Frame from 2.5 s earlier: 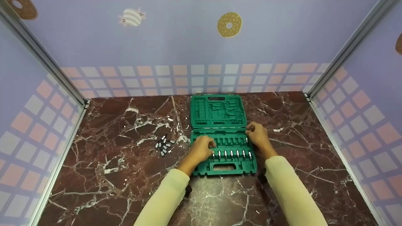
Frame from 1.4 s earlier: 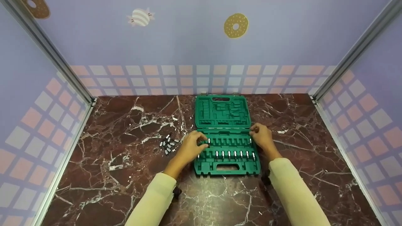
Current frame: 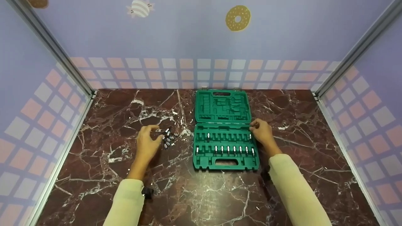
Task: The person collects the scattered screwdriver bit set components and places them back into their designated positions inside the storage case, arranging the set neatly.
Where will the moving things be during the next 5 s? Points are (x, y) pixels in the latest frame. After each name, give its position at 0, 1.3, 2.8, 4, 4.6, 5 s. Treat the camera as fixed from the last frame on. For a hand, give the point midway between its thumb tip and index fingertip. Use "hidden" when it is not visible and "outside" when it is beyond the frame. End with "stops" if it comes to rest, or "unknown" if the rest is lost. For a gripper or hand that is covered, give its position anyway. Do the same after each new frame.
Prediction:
chrome socket bit with black tip: hidden (160, 137) (159, 131) (192, 134) (206, 143) (210, 147)
left hand: (159, 129) (160, 134) (158, 129) (192, 132) (206, 140) (209, 143)

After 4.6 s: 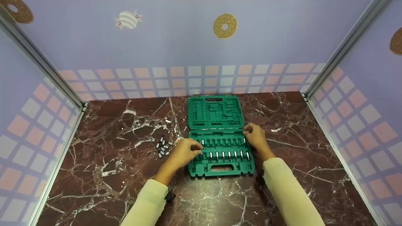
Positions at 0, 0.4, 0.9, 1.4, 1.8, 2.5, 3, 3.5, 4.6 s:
left hand: (200, 147) (204, 150) (206, 151) (205, 148) (205, 148) (205, 148) (199, 142) (178, 141) (156, 142)

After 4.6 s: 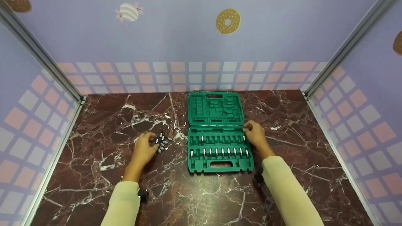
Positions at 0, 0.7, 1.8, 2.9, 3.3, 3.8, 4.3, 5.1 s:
chrome socket bit with black tip: (156, 141) (156, 140) (155, 139) (158, 134) (167, 133) (174, 134) (184, 135) (195, 146)
left hand: (155, 138) (154, 137) (153, 138) (157, 132) (165, 130) (173, 129) (182, 132) (194, 143)

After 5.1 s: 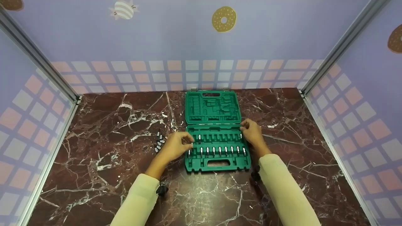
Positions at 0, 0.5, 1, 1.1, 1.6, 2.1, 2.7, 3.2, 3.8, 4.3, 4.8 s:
chrome socket bit with black tip: (192, 145) (195, 149) stops
left hand: (191, 141) (194, 146) (195, 147) (195, 147) (195, 144) (196, 144) (196, 144) (196, 143) (186, 133) (168, 127) (158, 127)

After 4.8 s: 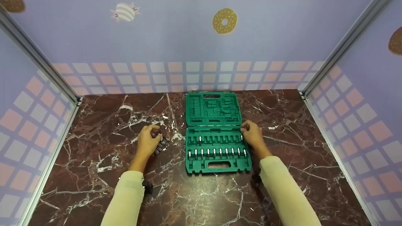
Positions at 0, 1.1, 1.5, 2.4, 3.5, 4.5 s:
chrome socket bit with black tip: (159, 134) (158, 134) (158, 133) (170, 129) (202, 129) (223, 131)
left hand: (159, 129) (156, 132) (157, 131) (169, 126) (201, 127) (221, 130)

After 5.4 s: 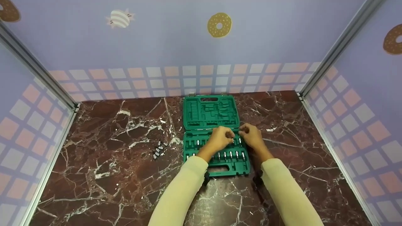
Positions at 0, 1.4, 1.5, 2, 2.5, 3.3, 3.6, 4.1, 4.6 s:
left hand: (232, 136) (234, 134) (234, 134) (234, 134) (232, 133) (208, 131) (190, 131) (169, 134) (159, 138)

